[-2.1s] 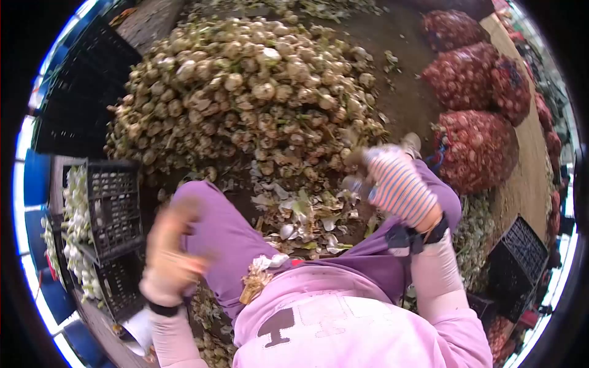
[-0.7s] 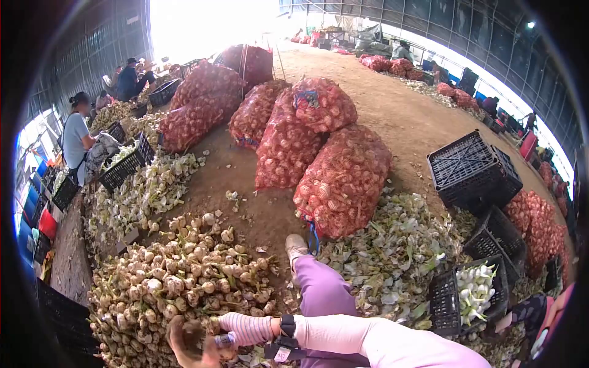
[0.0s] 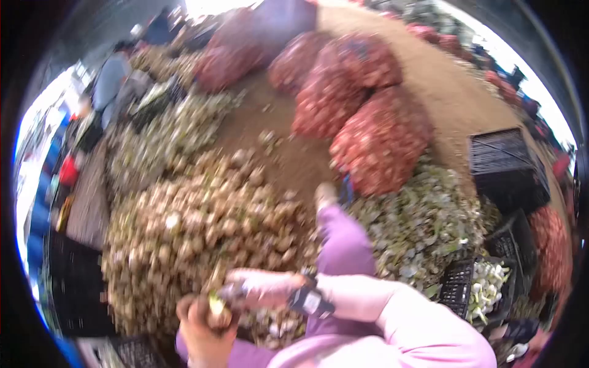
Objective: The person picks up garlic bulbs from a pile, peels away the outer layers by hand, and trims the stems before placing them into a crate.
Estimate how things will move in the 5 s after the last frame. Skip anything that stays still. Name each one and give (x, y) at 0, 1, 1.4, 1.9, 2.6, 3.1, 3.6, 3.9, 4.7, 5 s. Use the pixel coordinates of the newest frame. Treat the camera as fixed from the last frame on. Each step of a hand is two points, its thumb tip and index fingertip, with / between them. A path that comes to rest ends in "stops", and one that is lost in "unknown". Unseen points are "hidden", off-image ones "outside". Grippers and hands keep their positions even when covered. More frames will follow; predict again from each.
garlic bulb with green stem: (218, 316) (209, 317) (192, 328) (216, 330) (220, 339) (208, 344) (210, 332) (218, 336) (190, 334) outside
left hand: (227, 313)/(204, 295) (194, 309)/(200, 299) (166, 320)/(179, 301) (193, 323)/(212, 295) (200, 323)/(217, 303) (178, 324)/(197, 299) (188, 326)/(205, 307) (215, 329)/(214, 310) (174, 338)/(180, 318) outside
right hand: (228, 286)/(222, 293) (226, 316)/(216, 319) (242, 322)/(221, 308) (231, 330)/(238, 325) (225, 336)/(247, 334) (218, 332)/(231, 336) (222, 336)/(229, 328) (227, 335)/(243, 334) (214, 310)/(222, 312) (236, 334)/(241, 322)

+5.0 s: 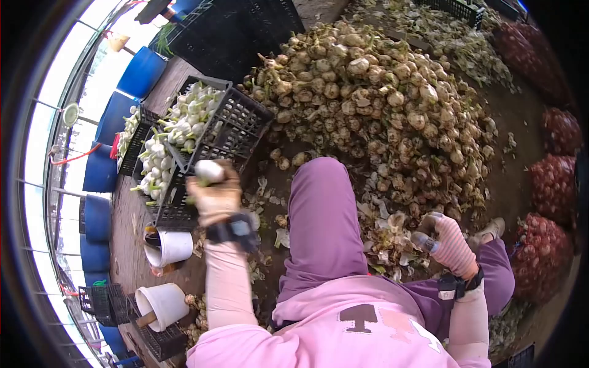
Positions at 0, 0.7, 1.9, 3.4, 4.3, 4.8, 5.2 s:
garlic bulb with green stem: hidden hidden (438, 191) (450, 223) (447, 196) (443, 216) (436, 209)
left hand: (191, 173)/(204, 162) (438, 217)/(436, 210) (441, 205)/(446, 180) (451, 241)/(464, 206) (445, 209)/(441, 181) (439, 191)/(447, 169) (438, 187)/(441, 173)
right hand: (414, 239)/(423, 235) (516, 187)/(513, 183) (480, 214)/(480, 215) (470, 225)/(453, 218) (438, 203)/(431, 192) (450, 208)/(451, 196) (442, 236)/(443, 213)

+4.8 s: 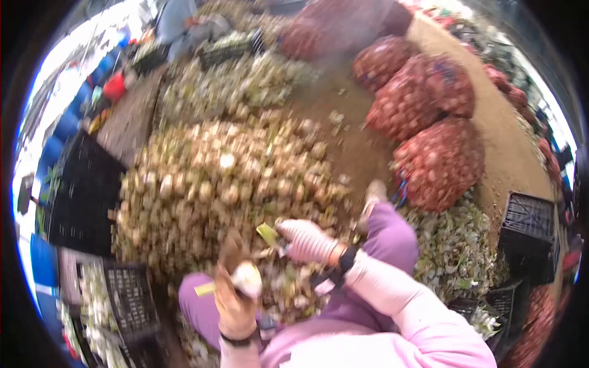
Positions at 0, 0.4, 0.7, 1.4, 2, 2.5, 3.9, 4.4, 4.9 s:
garlic bulb with green stem: (246, 279) (244, 275) (256, 282) (243, 280) (225, 275) (231, 271) hidden hidden hidden
left hand: (219, 273)/(227, 245) (224, 266)/(233, 245) (255, 267)/(260, 250) (251, 264)/(250, 245) (197, 265)/(214, 247) (202, 264)/(217, 249) (72, 346)/(74, 339) (303, 238)/(302, 232) (314, 236)/(315, 235)
right hand: (281, 248)/(275, 238) (269, 285)/(263, 266) (271, 289)/(277, 280) (270, 287)/(270, 272) (279, 270)/(266, 269) (252, 277)/(247, 271) (276, 280)/(273, 270) (319, 190)/(315, 177) (321, 210)/(317, 196)

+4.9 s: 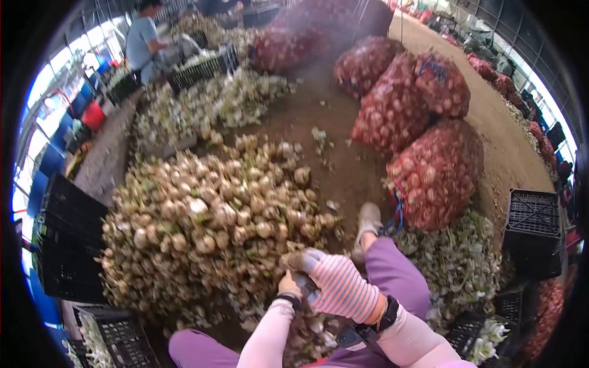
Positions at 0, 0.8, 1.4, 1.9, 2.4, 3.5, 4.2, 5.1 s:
garlic bulb with short stem: hidden hidden (242, 300) (259, 335) (250, 350) (237, 351) (224, 353) (203, 356)
left hand: (305, 272)/(306, 269) (307, 288)/(308, 280) (256, 312)/(234, 284) (280, 332)/(261, 326) (258, 352)/(245, 339) (258, 353)/(226, 337) (208, 349)/(218, 331) (182, 352)/(180, 319)
right hand: (298, 280)/(292, 265) (300, 293)/(300, 277) (278, 316)/(267, 312) (266, 320)/(267, 331) (256, 328)/(244, 329) (239, 343)/(236, 342) (240, 345)/(233, 340) (245, 334)/(235, 332)

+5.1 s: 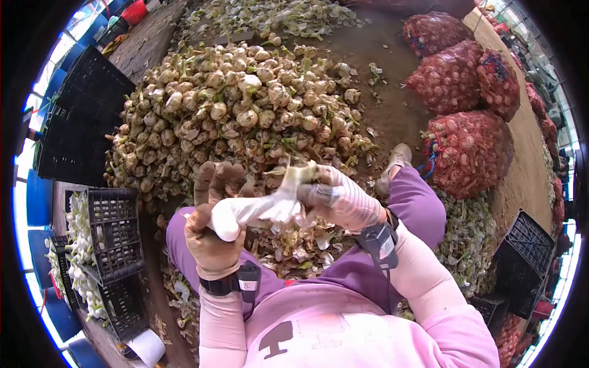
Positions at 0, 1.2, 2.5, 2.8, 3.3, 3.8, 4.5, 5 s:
garlic bulb with short stem: (225, 220) (249, 208) hidden hidden hidden hidden hidden hidden
garlic bulb with green stem: hidden hidden hidden hidden (318, 193) (288, 207) (268, 204) (261, 209)
left hand: (202, 209)/(214, 167) (228, 203)/(246, 188) (350, 199)/(353, 186) (339, 184)/(336, 178) (336, 215)/(326, 159) (304, 224)/(295, 186) (272, 194)/(268, 180) (245, 200)/(247, 192)
right hand: (297, 192)/(282, 191) (265, 217)/(257, 193) (388, 148)/(382, 130) (378, 163)/(374, 131) (324, 177)/(311, 183) (320, 205)/(288, 203) (295, 199)/(280, 195) (299, 199)/(275, 185)

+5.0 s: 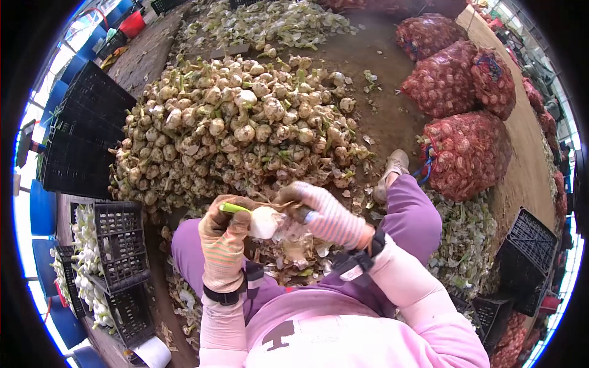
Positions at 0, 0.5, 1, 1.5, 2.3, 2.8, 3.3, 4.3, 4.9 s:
garlic bulb with green stem: (262, 222) (265, 239) (249, 230) (266, 228) (252, 221) (261, 221) (255, 230) (242, 211) (244, 219)
left hand: (248, 214)/(250, 207) (274, 226)/(272, 223) (234, 209)/(247, 202) (284, 238)/(262, 203) (230, 215)/(258, 195) (282, 226)/(256, 203) (242, 233)/(248, 201) (246, 214)/(238, 200) (230, 231)/(235, 220)
right hand: (297, 212)/(274, 199) (278, 246)/(283, 246) (272, 223)/(273, 216) (273, 213)/(263, 216) (274, 203)/(262, 196) (274, 212)/(263, 193) (282, 198)/(272, 186) (277, 191)/(270, 180) (264, 222)/(265, 201)

